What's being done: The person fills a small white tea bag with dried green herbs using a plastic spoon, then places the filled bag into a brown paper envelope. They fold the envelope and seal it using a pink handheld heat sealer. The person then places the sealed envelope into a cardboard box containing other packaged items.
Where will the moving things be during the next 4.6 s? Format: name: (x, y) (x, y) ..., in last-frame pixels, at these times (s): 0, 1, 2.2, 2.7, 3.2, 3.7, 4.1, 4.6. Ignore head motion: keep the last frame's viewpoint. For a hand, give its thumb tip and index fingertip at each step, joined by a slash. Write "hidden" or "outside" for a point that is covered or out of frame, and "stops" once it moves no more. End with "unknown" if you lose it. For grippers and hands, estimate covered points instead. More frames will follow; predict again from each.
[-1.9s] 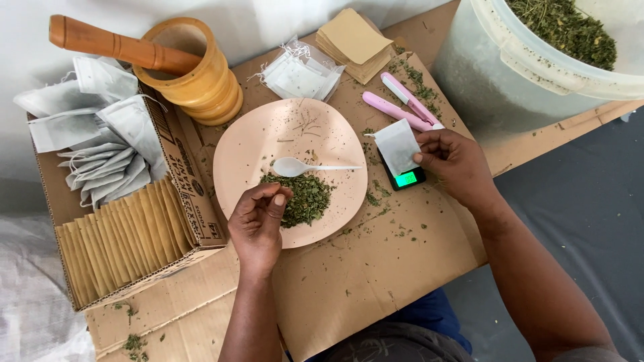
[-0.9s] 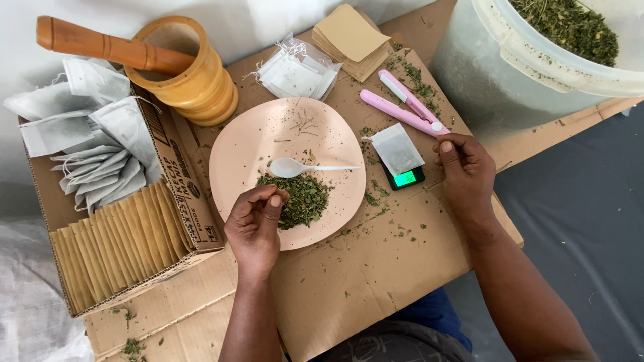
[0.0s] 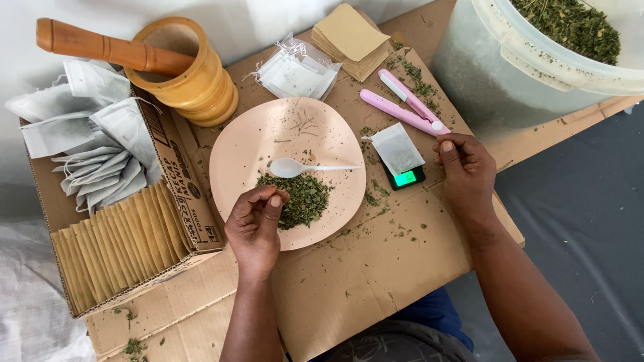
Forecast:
small white tea bag: (396, 149) (396, 149) (378, 142) (285, 190) (261, 198) (265, 196) (272, 199) (277, 197)
white plastic spoon: (307, 168) (307, 168) (307, 168) (307, 168) (312, 165) (322, 149) (315, 157) (311, 171)
left hand: (276, 198)/(274, 189) (277, 199)/(275, 190) (286, 200)/(281, 189) (289, 206)/(269, 191) (246, 197)/(244, 198) (244, 195)/(248, 194) (253, 198)/(254, 189) (260, 199)/(256, 183)
right hand: (450, 140)/(438, 138) (421, 137)/(419, 131) (399, 131)/(391, 115) (304, 180)/(301, 167) (326, 165)/(318, 153) (332, 157)/(328, 152) (329, 150)/(311, 156) (320, 159)/(301, 168)

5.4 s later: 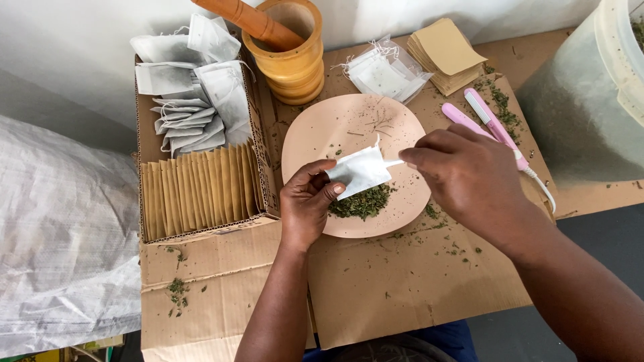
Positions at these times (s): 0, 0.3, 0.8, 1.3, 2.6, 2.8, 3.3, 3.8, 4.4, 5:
small white tea bag: (359, 173) (359, 171) (357, 171) (360, 171) (354, 170) (350, 169) (347, 184) (336, 185) (314, 183) (322, 183)
left hand: (344, 188)/(334, 163) (342, 186)/(336, 167) (339, 183)/(333, 165) (341, 184)/(335, 167) (337, 183)/(330, 165) (333, 181)/(326, 164) (367, 202)/(335, 149) (355, 190)/(331, 160) (349, 192)/(316, 154) (360, 190)/(317, 156)
right hand: (417, 154)/(401, 157) (415, 163)/(402, 154) (413, 163)/(400, 155) (409, 163)/(396, 158) (413, 160)/(403, 155) (423, 154)/(413, 148) (410, 166)/(400, 161) (414, 164)/(403, 159) (422, 167)/(420, 163) (379, 194)/(373, 177)

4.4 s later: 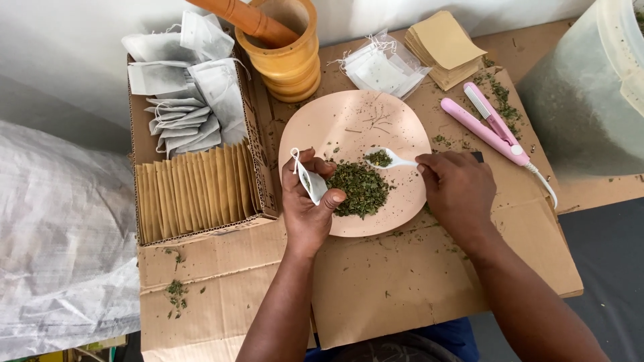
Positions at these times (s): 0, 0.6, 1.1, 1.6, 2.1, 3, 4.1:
small white tea bag: (311, 182) (319, 181) (340, 169) (342, 173) (350, 179) (361, 185) (359, 187)
white plastic spoon: (399, 161) (384, 156) stops
left hand: (346, 191)/(312, 152) (358, 188)/(313, 154) (366, 197)/(324, 153) (340, 178)/(341, 167) (345, 181)/(351, 178) (374, 196)/(366, 175) (371, 199)/(361, 173)
right hand: (422, 164)/(419, 159) (377, 192)/(371, 175) (363, 168)/(360, 163) (364, 163)/(360, 162) (371, 162)/(365, 161) (379, 169)/(375, 164) (379, 169)/(377, 165)

